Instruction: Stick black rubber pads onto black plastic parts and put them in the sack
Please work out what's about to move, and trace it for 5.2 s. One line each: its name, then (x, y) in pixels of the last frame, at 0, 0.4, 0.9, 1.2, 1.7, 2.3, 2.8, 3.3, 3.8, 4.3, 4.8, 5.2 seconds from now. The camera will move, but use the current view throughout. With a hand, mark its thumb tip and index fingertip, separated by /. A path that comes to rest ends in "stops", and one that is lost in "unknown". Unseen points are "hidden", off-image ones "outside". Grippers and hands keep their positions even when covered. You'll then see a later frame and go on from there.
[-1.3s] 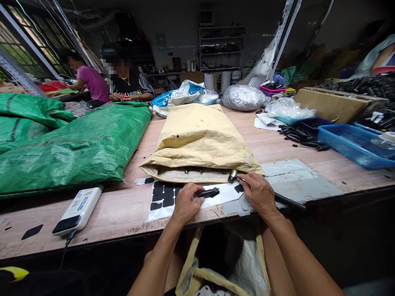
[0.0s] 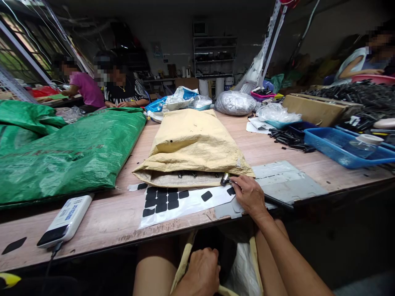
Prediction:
small hammer with black handle: (226, 179) (226, 179) (226, 180) (225, 179) (226, 179) (227, 177) (202, 191) (204, 193) (222, 182) stops
black plastic part: (180, 174) (180, 174) (181, 175) (181, 176) (201, 195) (201, 199) (198, 199) (198, 200) (201, 196) (199, 194) (227, 244) hidden
left hand: (220, 269)/(221, 266) (187, 177)/(184, 179) (178, 178)/(178, 180) (185, 178)/(178, 179) (198, 198)/(198, 195) (200, 203)/(200, 199) (200, 203)/(198, 199) (200, 203)/(199, 199) (198, 196)/(200, 199) (195, 190)/(195, 203) (221, 238)/(215, 249) (219, 275)/(217, 269)
right hand: (235, 184)/(230, 179) (235, 183)/(231, 179) (235, 183)/(231, 179) (235, 183)/(231, 179) (235, 183)/(231, 179) (235, 184)/(229, 177) (213, 199)/(204, 193) (218, 197)/(208, 191) (232, 186)/(226, 182) stops

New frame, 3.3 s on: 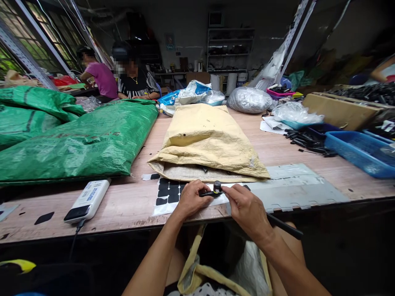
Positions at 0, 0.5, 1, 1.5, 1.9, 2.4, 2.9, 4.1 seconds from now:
small hammer with black handle: (218, 187) (235, 179) (235, 180) (235, 179) (235, 179) (234, 179) (234, 179) (217, 186)
black plastic part: (209, 194) (213, 191) (212, 189) (239, 240) hidden hidden hidden hidden
black plastic part: (206, 170) (206, 170) (206, 170) (206, 170) (206, 170) (202, 166) (203, 168) (210, 193)
left hand: (211, 197)/(211, 194) (210, 190)/(211, 193) (207, 184)/(207, 197) (234, 234)/(226, 243) (226, 268)/(224, 262) (198, 164)/(199, 163) (205, 171)/(203, 165) (211, 196)/(211, 195)
right hand: (232, 193)/(222, 186) (245, 184)/(239, 179) (245, 185)/(240, 180) (245, 185)/(240, 180) (244, 185)/(240, 180) (245, 184)/(240, 180) (244, 185)/(240, 180) (228, 196)/(218, 187)

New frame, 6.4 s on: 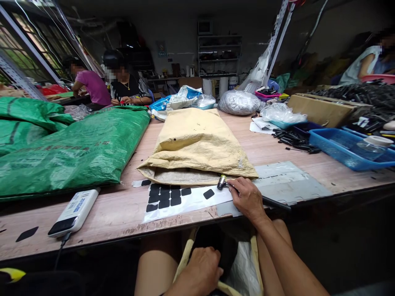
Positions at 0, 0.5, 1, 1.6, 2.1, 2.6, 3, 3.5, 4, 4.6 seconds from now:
small hammer with black handle: (222, 183) (222, 182) (222, 182) (222, 180) (202, 191) (206, 192) (220, 182) stops
black plastic part: hidden hidden (196, 182) (203, 196) (199, 196) (201, 197) (203, 195) (204, 196) (226, 245) hidden
left hand: (221, 272)/(220, 269) (187, 166)/(185, 164) (194, 186)/(195, 182) (200, 200)/(201, 195) (201, 200)/(201, 199) (200, 200)/(202, 197) (196, 201)/(199, 196) (199, 203)/(201, 195) (219, 246)/(219, 247) (220, 225)/(223, 226)
right hand: (232, 187)/(227, 182) (231, 187)/(227, 182) (232, 187)/(227, 182) (233, 186)/(226, 179) (214, 197)/(205, 191) (219, 195)/(211, 190) (230, 185)/(225, 182) (231, 186)/(226, 182) (231, 187)/(226, 182) (233, 187)/(229, 183)

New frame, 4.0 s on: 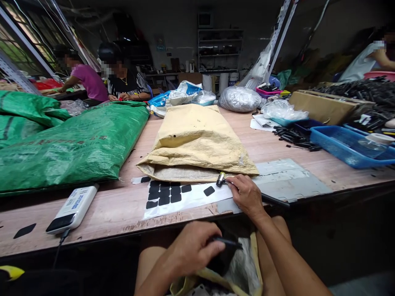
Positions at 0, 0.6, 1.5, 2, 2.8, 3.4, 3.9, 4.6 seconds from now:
small hammer with black handle: (221, 179) (224, 180) (224, 181) (223, 182) (205, 189) (218, 179) (220, 181) (220, 182)
black plastic part: hidden hidden (222, 166) (204, 193) (201, 195) (204, 193) stops
left hand: (220, 243)/(220, 244) (221, 222)/(224, 223) (220, 169)/(216, 166) (202, 199)/(202, 194) (203, 200)/(201, 196) (201, 199)/(203, 194) (200, 198)/(202, 193) (203, 194)/(203, 204)
right hand: (231, 184)/(226, 180) (234, 184)/(229, 180) (233, 185)/(230, 182) (233, 186)/(230, 183) (215, 195)/(207, 189) (227, 187)/(221, 181) (230, 184)/(225, 181) (229, 185)/(225, 181)

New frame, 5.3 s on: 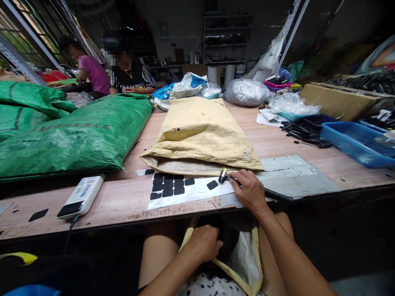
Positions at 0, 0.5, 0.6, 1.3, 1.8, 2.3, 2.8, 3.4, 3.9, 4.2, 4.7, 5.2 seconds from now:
small hammer with black handle: (223, 175) (223, 176) (223, 175) (223, 176) (224, 171) (209, 181) (213, 183) (224, 176) stops
black plastic part: hidden hidden hidden (206, 183) (208, 186) (204, 186) (205, 186) (207, 186) (209, 185) (209, 184) (215, 198) hidden
left hand: (221, 247)/(222, 242) (179, 155)/(179, 146) (177, 150)/(176, 140) (206, 186)/(206, 182) (210, 191)/(209, 186) (209, 190)/(207, 189) (208, 190)/(209, 186) (208, 189)/(207, 186) (205, 180)/(203, 190) (205, 179)/(202, 190) (213, 192)/(207, 205) (217, 249)/(217, 249)
right hand: (233, 179)/(229, 175) (233, 180)/(229, 176) (233, 179)/(229, 176) (233, 179)/(229, 176) (233, 178)/(228, 171) (219, 187)/(212, 181) (225, 186)/(218, 181) (233, 179)/(228, 175) stops

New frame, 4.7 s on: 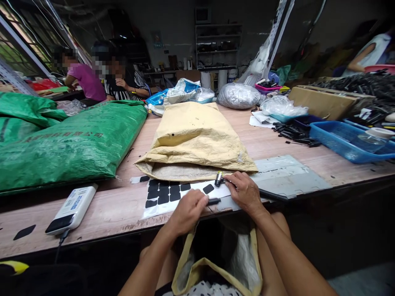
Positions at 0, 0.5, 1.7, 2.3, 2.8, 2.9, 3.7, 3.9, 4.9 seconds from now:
small hammer with black handle: (219, 179) (219, 179) (220, 179) (220, 179) (215, 177) (209, 180) (207, 184) (215, 174) (217, 174)
black plastic part: hidden hidden (195, 165) (201, 190) (202, 190) (201, 190) (199, 191) (202, 190) (203, 188)
left hand: (209, 196)/(203, 209) (216, 254)/(217, 254) (192, 170)/(194, 166) (199, 194)/(201, 187) (200, 194)/(201, 190) (200, 194)/(201, 190) (200, 193)/(201, 190) (200, 193)/(201, 188) (200, 187)/(203, 185)
right hand: (229, 182)/(224, 177) (229, 182)/(224, 178) (229, 182)/(224, 177) (229, 183)/(224, 178) (224, 183)/(217, 177) (220, 186)/(211, 179) (219, 188)/(210, 182) (224, 183)/(216, 176) (226, 182)/(219, 176)

